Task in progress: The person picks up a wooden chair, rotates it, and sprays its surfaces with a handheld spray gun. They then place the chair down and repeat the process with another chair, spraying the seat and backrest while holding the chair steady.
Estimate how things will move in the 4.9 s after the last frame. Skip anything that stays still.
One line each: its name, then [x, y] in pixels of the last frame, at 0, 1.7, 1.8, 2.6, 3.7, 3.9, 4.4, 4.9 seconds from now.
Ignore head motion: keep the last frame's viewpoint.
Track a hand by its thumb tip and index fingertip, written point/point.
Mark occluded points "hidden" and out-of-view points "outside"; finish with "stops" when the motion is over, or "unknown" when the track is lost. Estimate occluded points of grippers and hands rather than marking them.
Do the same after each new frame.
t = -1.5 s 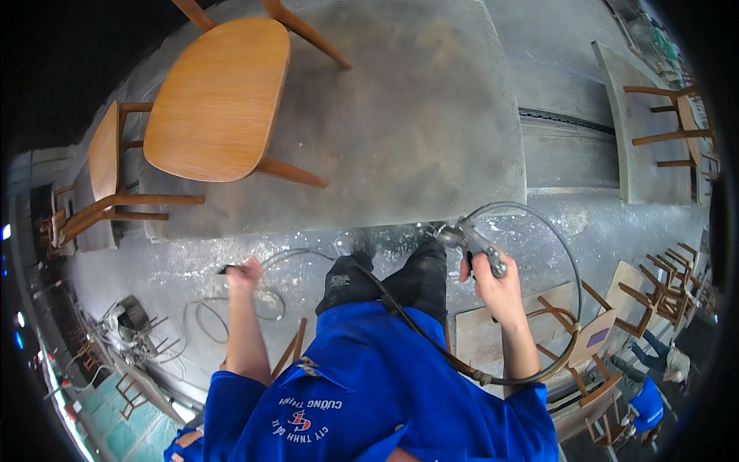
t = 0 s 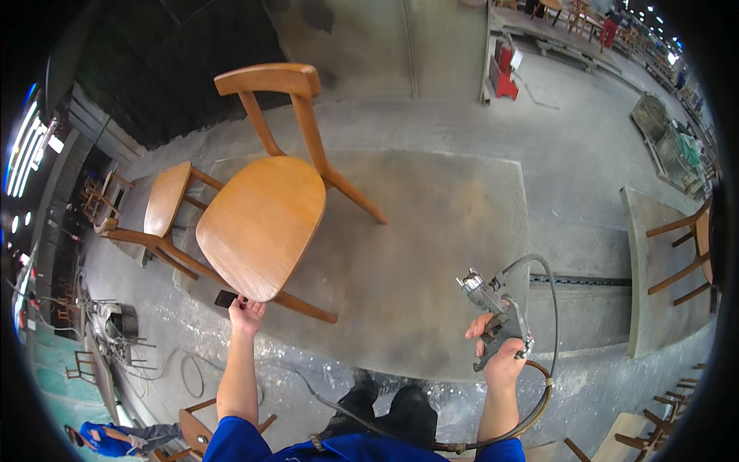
wooden chair: [263, 222] [299, 282] [301, 283] [329, 275] stops
wooden chair: [164, 206] [164, 206] [164, 206] [164, 206] [164, 206] [158, 212] [134, 218] [134, 218]
metal spray gun with hose: [494, 314] [215, 433] [212, 429] [188, 339] [204, 439] [178, 437] [140, 389] [142, 394]
small dark and tan card: [225, 299] [230, 311] [235, 313] hidden hidden [67, 238] [84, 275] [133, 234]
small dark and tan card: hidden hidden hidden hidden hidden hidden [131, 269] [173, 221]
left hand: [238, 299]/[245, 293] [289, 298]/[311, 293] [298, 302]/[319, 296] [276, 331]/[281, 333] [106, 252]/[104, 242] [92, 226]/[90, 217] [127, 266]/[127, 263] [174, 237]/[171, 222]
right hand: [520, 348]/[490, 306] [202, 431]/[227, 435] [202, 428]/[221, 431] [191, 352]/[183, 331] [195, 436]/[212, 431] [168, 443]/[186, 434] [126, 392]/[148, 392] [130, 398]/[150, 398]

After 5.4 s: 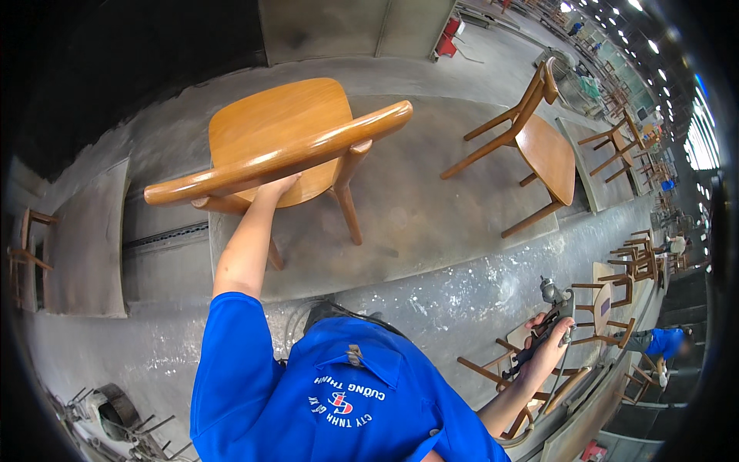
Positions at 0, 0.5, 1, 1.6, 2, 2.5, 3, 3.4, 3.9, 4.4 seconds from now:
wooden chair: [281, 141] [281, 141] [281, 141] [281, 141] [281, 141] [281, 141] [281, 141] [281, 141] [281, 141] [329, 113]
metal spray gun with hose: [555, 308] [551, 301] [546, 305] [547, 311] [551, 311] [544, 299] [536, 291] [537, 295] [535, 293] [552, 296]
small dark and tan card: hidden hidden hidden [333, 189] [349, 189] stops
small dark and tan card: [288, 169] [292, 155] [296, 141] [315, 172] [325, 187] [320, 230] [287, 191] [305, 191] [396, 352] [396, 352]
left hand: [305, 173]/[292, 153] [294, 158]/[286, 157] [294, 141]/[293, 143] [337, 177]/[334, 173] [331, 172]/[310, 155] [312, 232]/[311, 224] [264, 193]/[263, 186] [272, 203]/[274, 194] [270, 183]/[275, 176] [329, 136]/[315, 114]
right hand: [573, 317]/[550, 314] [570, 310]/[548, 303] [565, 312]/[543, 307] [565, 319]/[545, 314] [568, 320]/[547, 315] [562, 308]/[542, 303] [553, 300]/[531, 298] [553, 304]/[531, 302] [552, 300]/[527, 299] [568, 304]/[545, 300]

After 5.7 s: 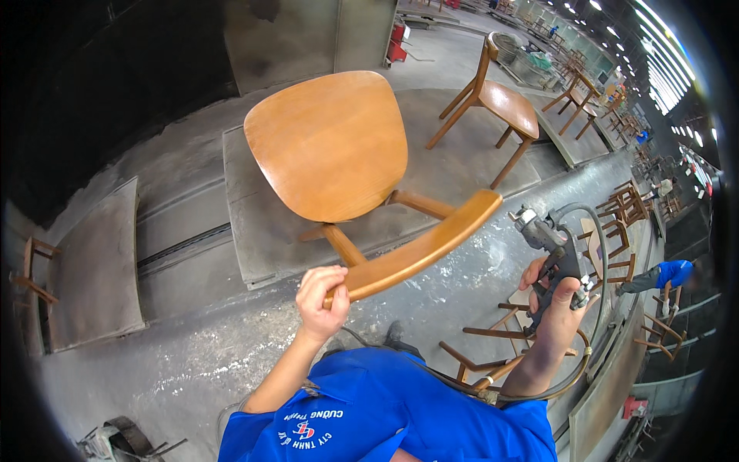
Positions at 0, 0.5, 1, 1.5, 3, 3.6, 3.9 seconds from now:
wooden chair: [329, 152] [343, 167] [350, 171] [356, 169] [355, 175] [355, 182] [355, 184]
metal spray gun with hose: [554, 252] [536, 237] [510, 221] [557, 214] [493, 298] [455, 329] [470, 313]
left hand: [342, 286]/[341, 280] [377, 337]/[369, 316] [387, 346]/[382, 327] [391, 343]/[385, 324] stops
right hand: [575, 283]/[549, 241] [558, 275]/[532, 226] [517, 263]/[501, 211] [557, 227]/[551, 206] [511, 329]/[492, 287] [460, 368]/[454, 318] [469, 355]/[469, 305]

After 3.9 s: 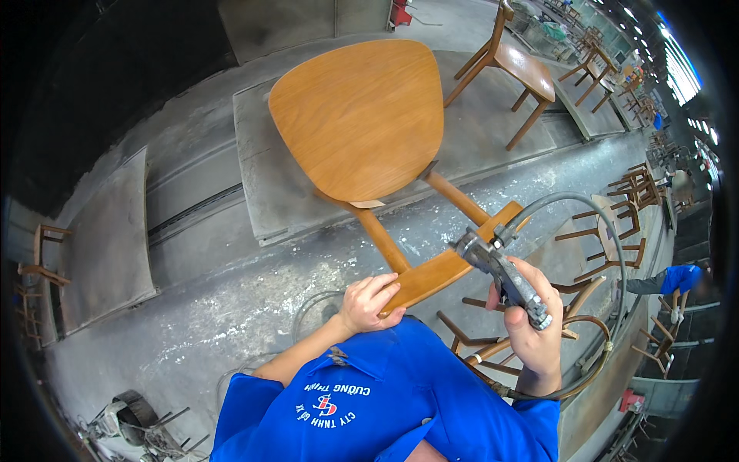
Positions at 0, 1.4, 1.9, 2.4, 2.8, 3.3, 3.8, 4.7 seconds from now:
wooden chair: [359, 127] [367, 118] [374, 121] [384, 126] [388, 127] [394, 125] [398, 125] [406, 118]
metal spray gun with hose: [499, 270] [574, 233] [566, 247] [512, 246] [517, 233] [513, 226] [525, 216] [579, 226]
left hand: [403, 307]/[396, 286] [411, 301]/[405, 278] [425, 307]/[425, 280] [436, 319]/[445, 289] [440, 319]/[451, 289] [443, 318]/[459, 289] [446, 318]/[464, 289] [451, 305]/[469, 277]
right hand: [498, 325]/[496, 261] [566, 252]/[567, 226] [556, 268]/[561, 241] [509, 266]/[508, 243] [510, 247]/[514, 229] [503, 233]/[502, 223] [514, 225]/[521, 212] [568, 234]/[574, 223]

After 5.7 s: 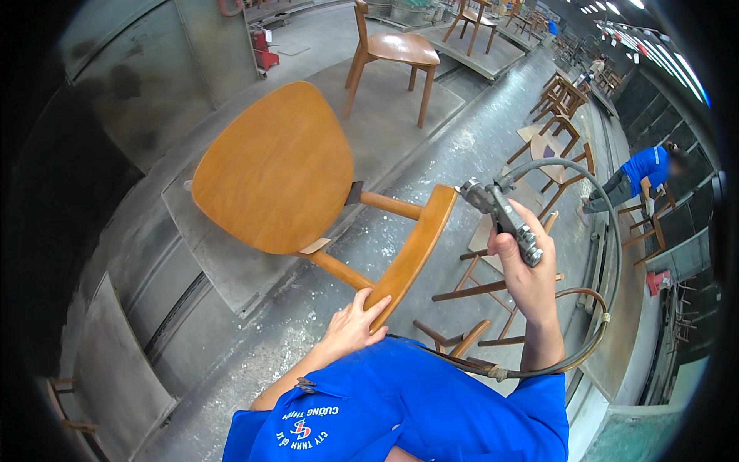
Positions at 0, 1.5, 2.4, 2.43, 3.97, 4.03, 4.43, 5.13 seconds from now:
wooden chair: [277, 173] [225, 139] stops
metal spray gun with hose: [501, 214] [426, 83] [404, 65] [408, 66] [403, 56] [405, 55] [429, 55] [418, 61]
small dark and tan card: [354, 193] [354, 193] [270, 137] [272, 137] [311, 165] [313, 153] [393, 150] [389, 120]
small dark and tan card: [314, 246] [314, 246] hidden hidden [313, 144] [317, 131] [402, 120] [403, 84]
left hand: [385, 331]/[388, 298] [199, 174]/[194, 168] [250, 119]/[255, 124] [252, 118]/[257, 123] [311, 154]/[316, 155] [310, 137]/[314, 137] [396, 110]/[398, 114] [410, 86]/[410, 88]
right hand: [498, 235]/[497, 206] [435, 74]/[430, 95] [411, 55]/[406, 73] [416, 56]/[410, 74] [407, 53]/[400, 66] [409, 52]/[402, 64] [430, 51]/[425, 62] [419, 60]/[413, 63]

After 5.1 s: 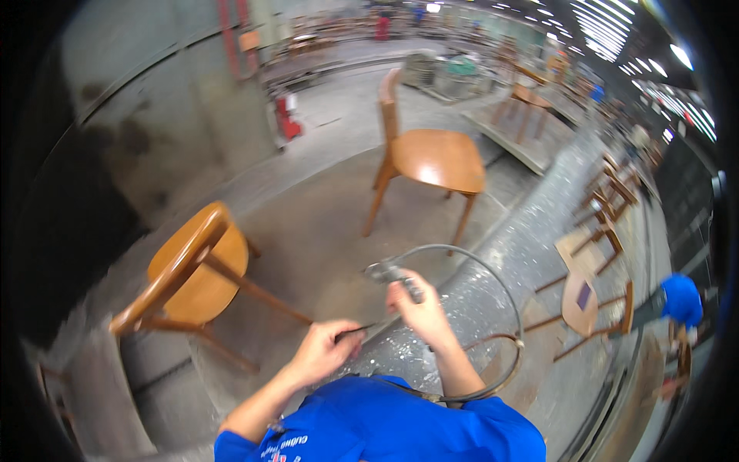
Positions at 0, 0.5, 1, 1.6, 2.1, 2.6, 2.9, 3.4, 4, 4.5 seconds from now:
wooden chair: [199, 268] [202, 265] [222, 258] [199, 247] [198, 243] [200, 241] [201, 236] [192, 252] [209, 239] [236, 223]
metal spray gun with hose: [394, 277] [420, 270] [426, 269] [368, 297] [380, 262] [406, 273] [393, 291] [372, 338] [355, 381] [348, 425]
small dark and tan card: [352, 331] [181, 213] [122, 274] [89, 229] [84, 224] [86, 220] [87, 213] hidden hidden hidden
small dark and tan card: [352, 331] [181, 213] [124, 271] [91, 228] [87, 223] [89, 219] [90, 213] hidden hidden hidden
left hand: [360, 339]/[362, 339] [194, 234]/[188, 233] [133, 282]/[140, 274] [100, 232]/[102, 236] [96, 226]/[101, 234] [97, 224]/[107, 231] [99, 218]/[103, 228] [103, 216]/[113, 213] [116, 200]/[113, 203] [167, 212]/[167, 211]
right hand: [390, 284]/[388, 274] [421, 270]/[415, 281] [436, 267]/[424, 285] [393, 302]/[372, 291] [390, 275]/[384, 263] [406, 274]/[403, 282] [395, 291]/[391, 301] [373, 348]/[372, 337] [358, 396]/[357, 377] [351, 447]/[358, 413]

